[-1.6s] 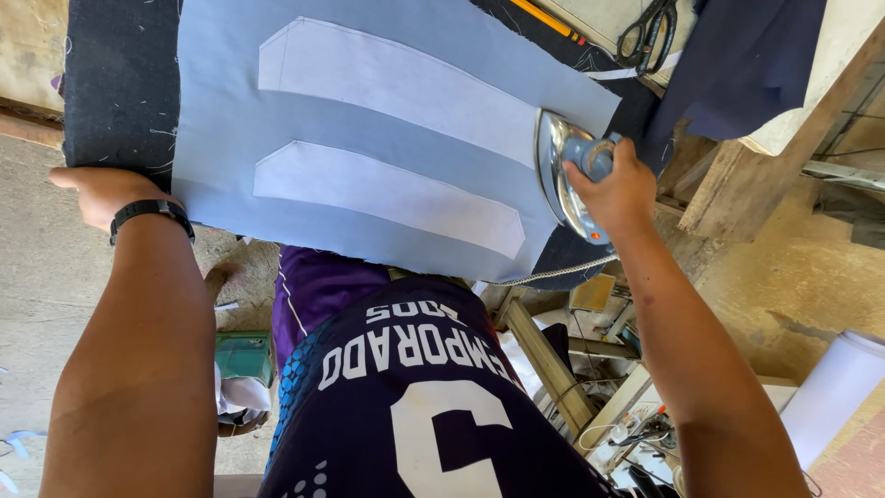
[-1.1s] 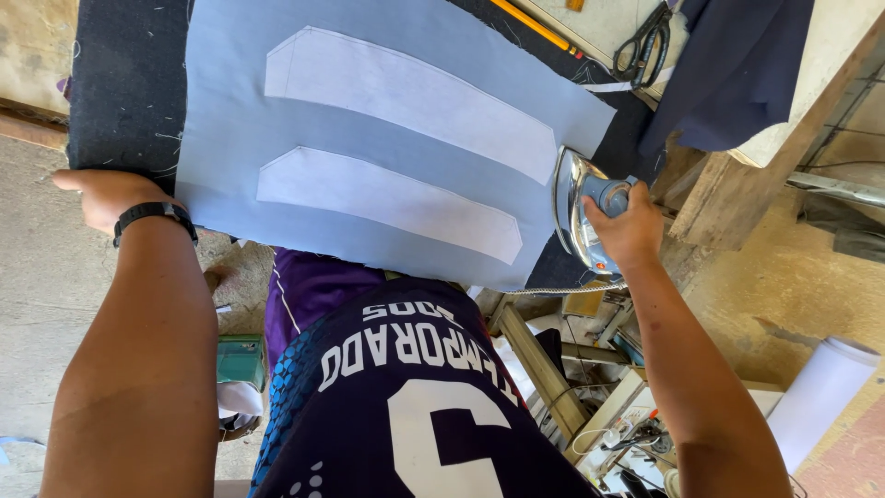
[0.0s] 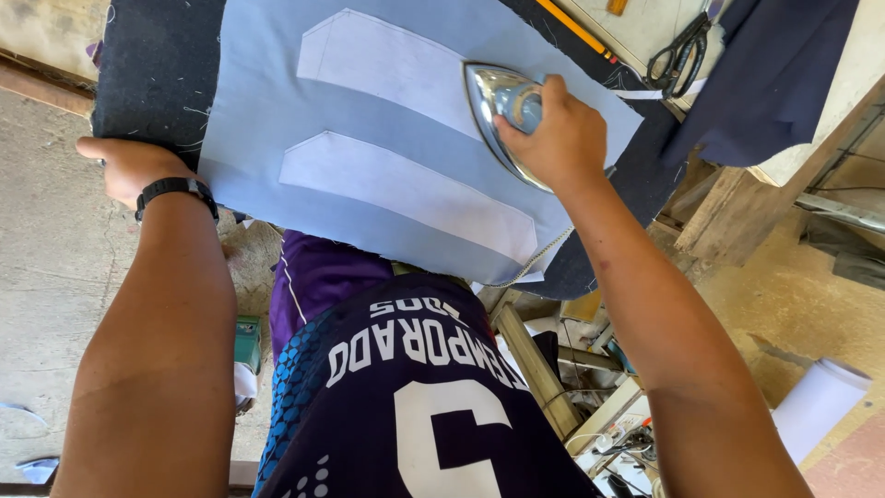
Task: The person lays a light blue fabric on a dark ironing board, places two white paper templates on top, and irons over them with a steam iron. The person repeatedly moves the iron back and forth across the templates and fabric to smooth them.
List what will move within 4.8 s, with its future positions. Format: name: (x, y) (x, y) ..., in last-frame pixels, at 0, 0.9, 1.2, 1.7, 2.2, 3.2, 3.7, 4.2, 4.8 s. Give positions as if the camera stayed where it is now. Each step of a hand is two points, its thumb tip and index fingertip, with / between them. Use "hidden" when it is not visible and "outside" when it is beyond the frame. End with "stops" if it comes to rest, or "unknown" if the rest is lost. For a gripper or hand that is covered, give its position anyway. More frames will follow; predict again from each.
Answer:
chrome iron with blue handle: (514, 122) (564, 154) (515, 129) (418, 86) (344, 67) (505, 128) (579, 169) (537, 143) (474, 111)
right hand: (498, 122)/(544, 93) (554, 156)/(600, 144) (502, 133)/(545, 104) (398, 87)/(441, 44) (322, 72)/(357, 23) (491, 132)/(535, 107) (570, 171)/(616, 157) (528, 147)/(575, 130) (457, 109)/(507, 75)

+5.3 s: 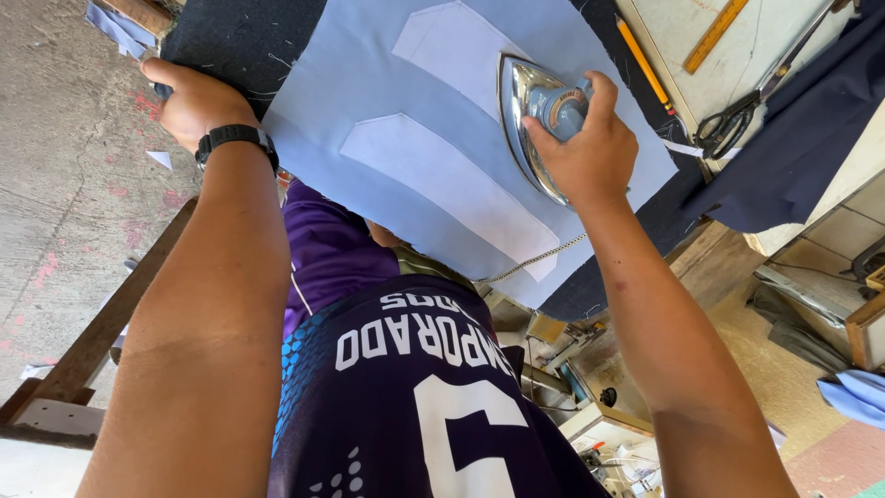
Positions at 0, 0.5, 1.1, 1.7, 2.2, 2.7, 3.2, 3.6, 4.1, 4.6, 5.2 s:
chrome iron with blue handle: (543, 125) (555, 146) (452, 67) (407, 36) (441, 67) (433, 16) (418, 26) (432, 66) (460, 6) (445, 49) (503, 96)
left hand: (139, 60)/(203, 77) (130, 57)/(178, 86) (125, 56)/(211, 85) (123, 58)/(216, 84) (137, 55)/(197, 90) (128, 62)/(213, 84) (132, 59)/(217, 88) (124, 58)/(205, 85) (130, 59)/(214, 85) (122, 40)/(194, 87) (125, 37)/(198, 86)
right hand: (527, 120)/(588, 81) (547, 149)/(599, 136) (440, 74)/(495, 52) (389, 43)/(440, 8) (422, 76)/(475, 48) (410, 6)/outside (392, 23)/outside (411, 69)/(466, 45) outside (421, 56)/(479, 24) (481, 96)/(542, 78)

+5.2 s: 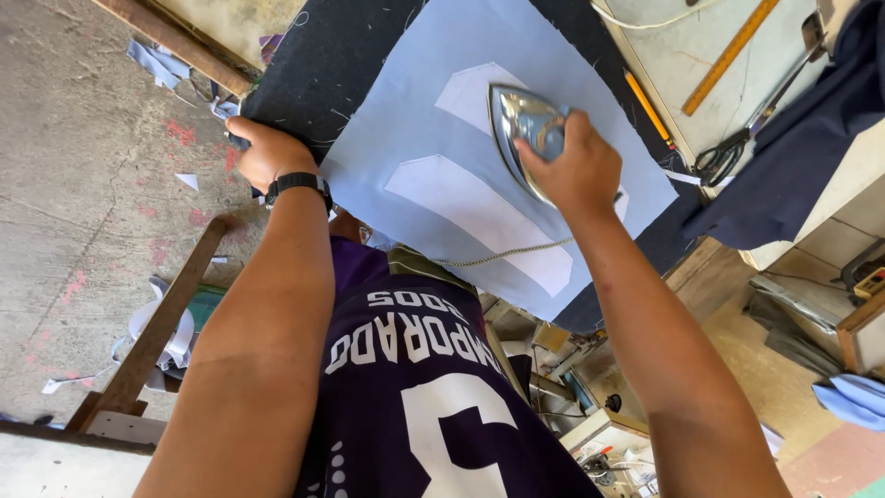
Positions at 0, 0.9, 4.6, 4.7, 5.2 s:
chrome iron with blue handle: (531, 140) (550, 159) (471, 126) (463, 118) (508, 241)
left hand: (229, 104)/(269, 134) (226, 103)/(265, 133) (362, 138)/(302, 115) (364, 140)/(305, 112) (370, 149)/(294, 113)
right hand: (512, 140)/(566, 126) (532, 159)/(583, 151) (443, 99)/(479, 72) (434, 78)/(462, 65) (493, 239)/(529, 207)

